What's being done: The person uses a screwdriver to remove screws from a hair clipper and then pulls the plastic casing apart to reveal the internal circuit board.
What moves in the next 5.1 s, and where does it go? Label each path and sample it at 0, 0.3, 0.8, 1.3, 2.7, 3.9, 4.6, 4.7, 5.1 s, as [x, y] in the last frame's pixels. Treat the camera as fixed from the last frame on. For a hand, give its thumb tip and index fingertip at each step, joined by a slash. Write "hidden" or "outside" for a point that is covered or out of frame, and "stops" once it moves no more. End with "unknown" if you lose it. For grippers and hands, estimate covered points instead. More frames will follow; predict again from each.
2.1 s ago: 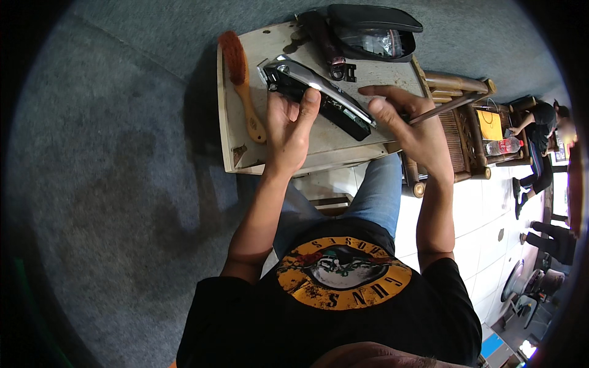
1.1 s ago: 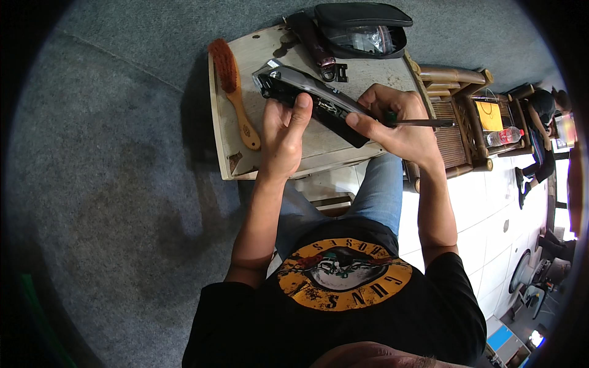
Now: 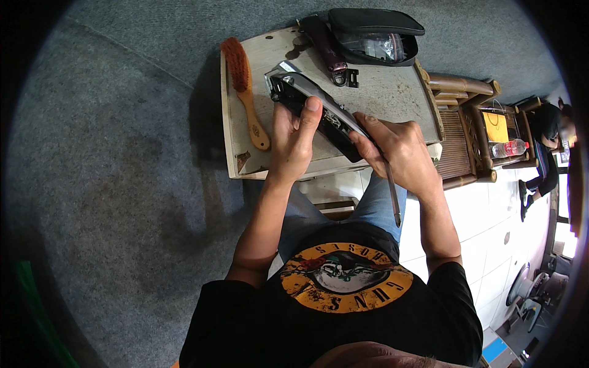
black hair clipper body with circuit board: [322, 120] [321, 116] [319, 119] [307, 118] [304, 131] [293, 120] [291, 124] [292, 125] [298, 128]
silver clipper casing cover: [324, 98] [326, 95] [329, 75] [347, 69] [354, 94] [331, 84] [323, 77] stops
green-handled screwdriver: hidden hidden hidden hidden [405, 156] [398, 152] [390, 150] stops
long thin metal file: [392, 186] [391, 180] [402, 181] [445, 136] [440, 124] [421, 104] [411, 105] [409, 107] [410, 110]
left hand: [311, 98]/[312, 103] [309, 95]/[311, 96] [305, 91]/[318, 91] [292, 105]/[306, 83] [305, 141]/[324, 113] [262, 95]/[295, 86] [272, 94]/[298, 88] [275, 95]/[301, 82] [291, 95]/[299, 67]
right hand: [353, 138]/[360, 122] [354, 129]/[364, 113] [356, 107]/[368, 94] [388, 89]/[387, 92] [403, 96]/[396, 128] [365, 91]/[375, 124] [371, 84]/[366, 111] [363, 87]/[361, 114] [362, 91]/[345, 104]

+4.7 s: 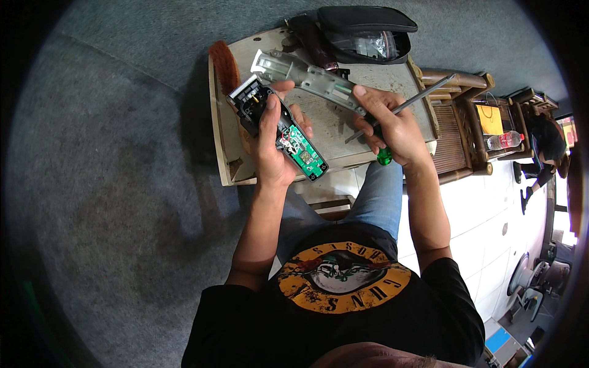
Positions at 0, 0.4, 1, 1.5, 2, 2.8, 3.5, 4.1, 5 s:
black hair clipper body with circuit board: [283, 129] [290, 131] [291, 132] [275, 133] [280, 133] [279, 133] [280, 132] [303, 133] [296, 136]
silver clipper casing cover: [310, 78] [314, 81] [316, 79] [265, 67] [277, 75] [275, 74] [280, 76] [343, 102] [338, 75]
green-handled screwdriver: [383, 151] [384, 153] [381, 152] [407, 132] [423, 122] hidden hidden [382, 156] [374, 146]
long thin metal file: [403, 106] [404, 109] [405, 107] [434, 99] [462, 111] [351, 102] [351, 89] [359, 89] [359, 89]
left hand: [266, 99]/[292, 84] [281, 99]/[290, 69] [284, 98]/[294, 71] [244, 94]/[279, 70] [254, 96]/[286, 72] [253, 96]/[287, 73] [260, 98]/[291, 77] [323, 122]/[323, 87] [267, 97]/[299, 76]
right hand: [356, 87]/[354, 115] [355, 91]/[337, 105] [354, 89]/[348, 104] [415, 68]/[400, 68] [412, 73]/[411, 64] [374, 102]/[379, 96] [369, 92]/[372, 81] [374, 84]/[347, 119] [356, 90]/[354, 88]

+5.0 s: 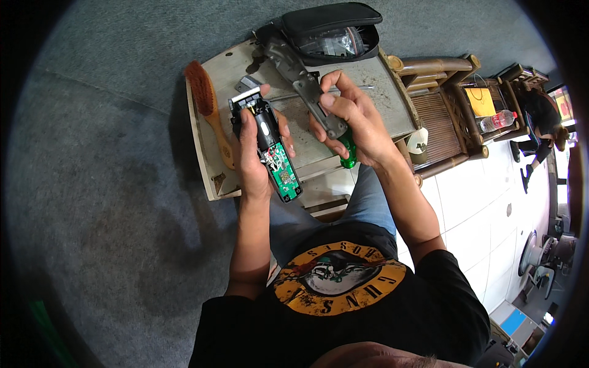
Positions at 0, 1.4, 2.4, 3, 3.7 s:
left hand: [236, 114]/[268, 88] [211, 120]/[259, 108] [208, 123]/[255, 109] [207, 123]/[251, 106] [218, 121]/[259, 95]
right hand: [321, 94]/[320, 91] [334, 86]/[308, 82] [341, 70]/[308, 72] stops

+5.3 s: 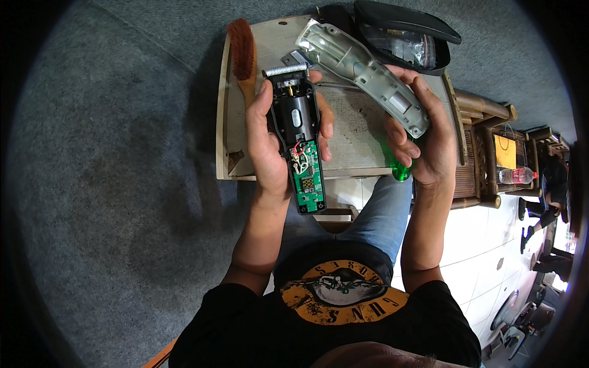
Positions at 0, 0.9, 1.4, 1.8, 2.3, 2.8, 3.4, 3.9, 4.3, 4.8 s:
left hand: [253, 85]/[321, 76] [253, 85]/[322, 76] [256, 85]/[323, 77] [257, 85]/[323, 78] [263, 82]/[321, 108] [270, 81]/[308, 83] [264, 82]/[323, 104] [272, 83]/[322, 103] [280, 77]/[323, 97] [272, 80]/[318, 86]

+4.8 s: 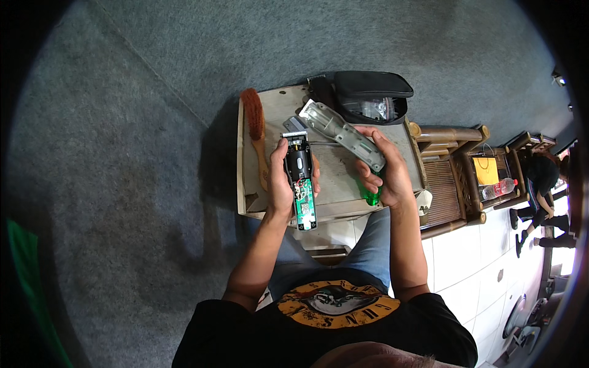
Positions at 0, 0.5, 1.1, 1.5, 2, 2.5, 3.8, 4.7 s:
black hair clipper body with circuit board: [300, 179] [299, 180] [300, 180] [302, 178] [301, 178] [301, 178] [301, 179] [301, 167]
left hand: [279, 140]/[310, 143] [276, 142]/[308, 155] [271, 146]/[307, 165] [271, 144]/[308, 159] [270, 142]/[311, 166] [269, 142]/[310, 166] [269, 143]/[308, 162] [259, 143]/[305, 147]

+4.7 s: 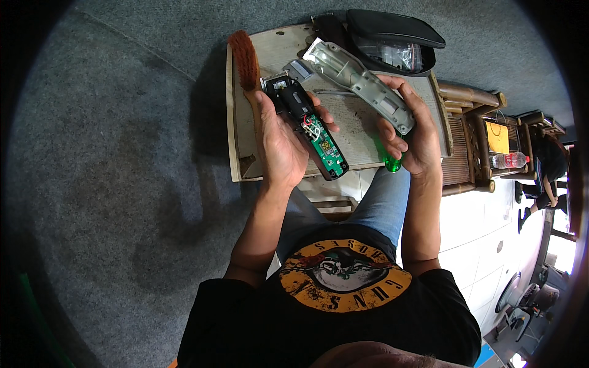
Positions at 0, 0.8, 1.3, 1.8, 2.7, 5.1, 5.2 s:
black hair clipper body with circuit board: [306, 122] [297, 117] [294, 120] [296, 118] [290, 114] [294, 113] [294, 113]
left hand: [252, 96]/[310, 97] [257, 97]/[294, 83] [271, 108]/[306, 86] [275, 102]/[303, 86] [261, 104]/[303, 86] [271, 115]/[302, 81] [271, 115]/[302, 82]

